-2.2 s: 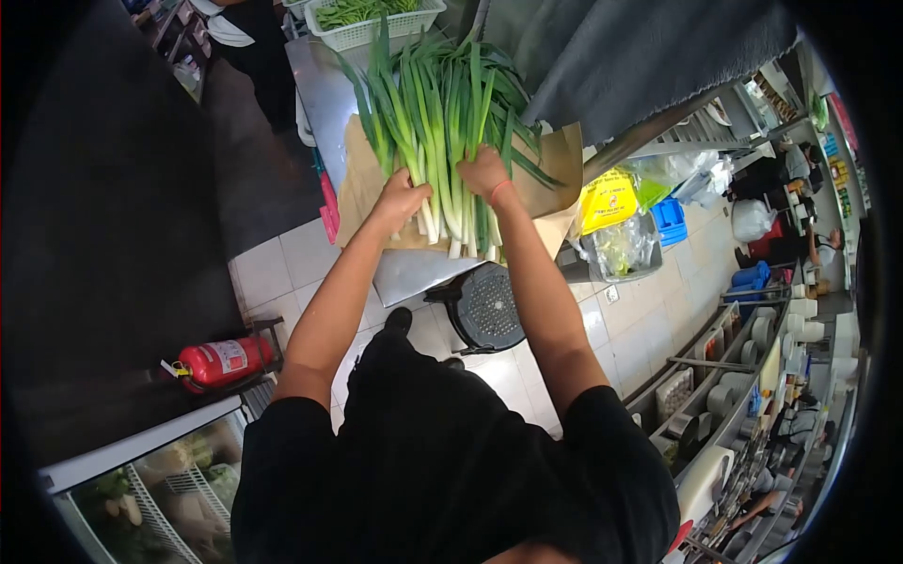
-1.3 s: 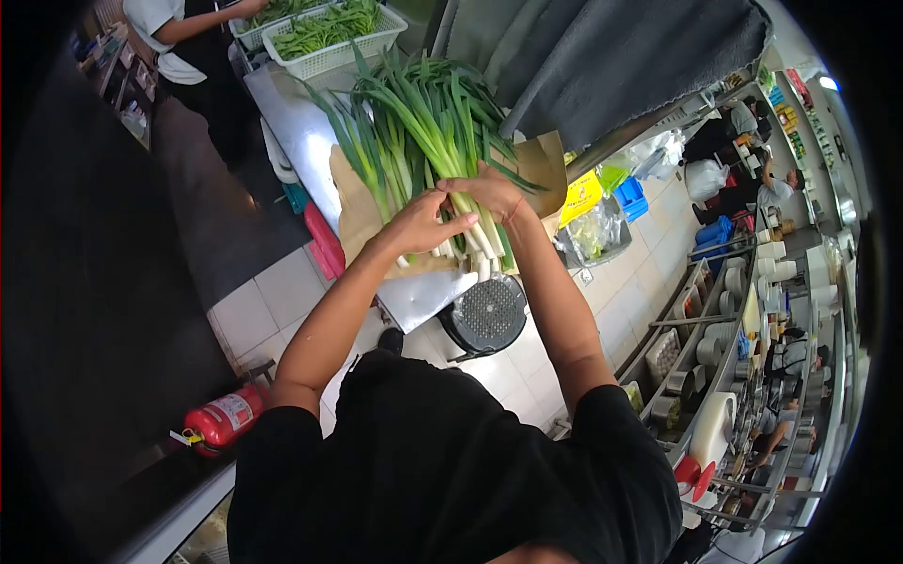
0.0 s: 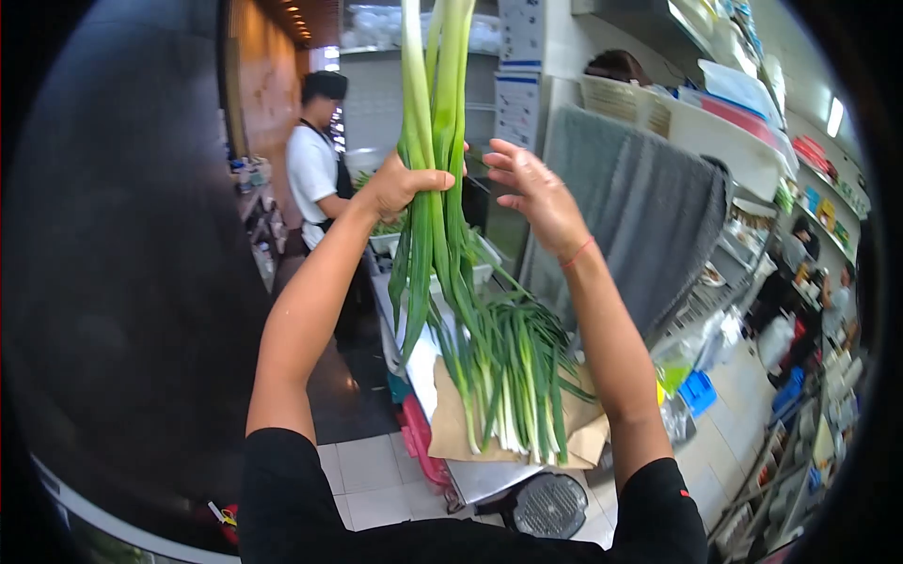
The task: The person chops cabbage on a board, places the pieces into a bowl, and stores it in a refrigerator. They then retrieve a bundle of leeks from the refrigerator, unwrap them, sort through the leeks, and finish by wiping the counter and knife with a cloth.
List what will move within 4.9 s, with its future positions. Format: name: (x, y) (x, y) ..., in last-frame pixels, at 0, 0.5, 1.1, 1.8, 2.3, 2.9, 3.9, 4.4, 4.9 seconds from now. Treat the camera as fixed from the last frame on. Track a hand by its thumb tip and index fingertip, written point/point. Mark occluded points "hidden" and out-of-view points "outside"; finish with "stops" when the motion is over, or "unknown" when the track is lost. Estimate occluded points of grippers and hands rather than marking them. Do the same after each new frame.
large bunch of leeks: (432, 176) (400, 372) (453, 410) (466, 417) (477, 413) (475, 417) stops
left hand: (453, 177)/(462, 143) (391, 346)/(396, 324) (454, 403)/(449, 379) (469, 417)/(469, 386) (474, 390)/(483, 384) (475, 408)/(473, 389) (462, 405)/(458, 384) (452, 409)/(456, 392) (470, 414)/(463, 389)
right hand: (517, 150)/(495, 141) (408, 318)/(404, 306) (458, 370)/(453, 362) (464, 397)/(457, 384) (479, 386)/(473, 372) (480, 383)/(481, 371) (468, 400)/(462, 383) stops

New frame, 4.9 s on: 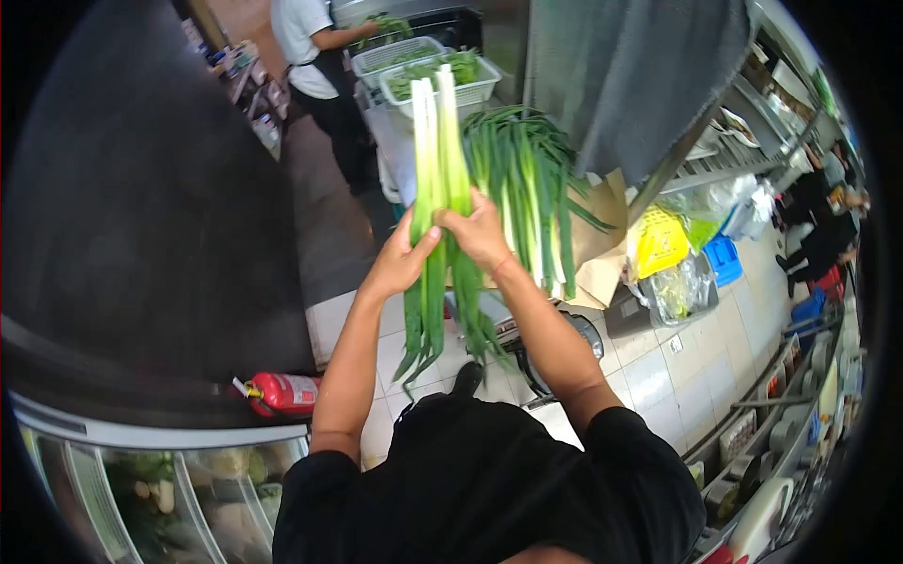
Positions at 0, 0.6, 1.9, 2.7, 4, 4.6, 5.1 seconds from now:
large bunch of leeks: (442, 226) (410, 227) (362, 218) (371, 250) (340, 319) (335, 340) (293, 276)
small bunch of leeks: hidden hidden hidden hidden (542, 219) (538, 211) outside
loose green leek leaf: hidden hidden (520, 194) (750, 253) hidden hidden hidden
left hand: (440, 224)/(436, 197) (439, 229)/(418, 198) (379, 219)/(371, 206) (370, 233)/(359, 201) (349, 316)/(330, 291) (345, 339)/(327, 315) (299, 277)/(287, 243)
right hand: (439, 209)/(437, 190) (429, 179)/(412, 175) (519, 200)/(522, 197) (761, 252)/(761, 253) (543, 216)/(525, 220) (542, 205)/(521, 203) outside

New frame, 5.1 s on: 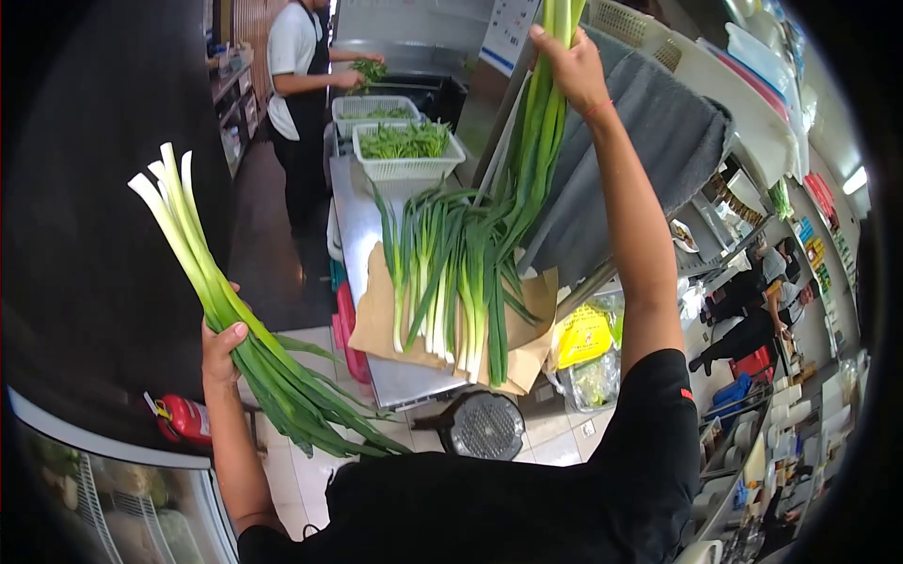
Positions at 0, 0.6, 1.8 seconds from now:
large bunch of leeks: (233, 317) (337, 281) (374, 414)
small bunch of leeks: (547, 99) (379, 253) (415, 402)
left hand: (240, 321)/(232, 281) (360, 274)/(361, 245) (399, 418)/(400, 383)
right hand: (530, 28)/(540, 36) (339, 182)/(348, 180) (398, 354)/(385, 357)

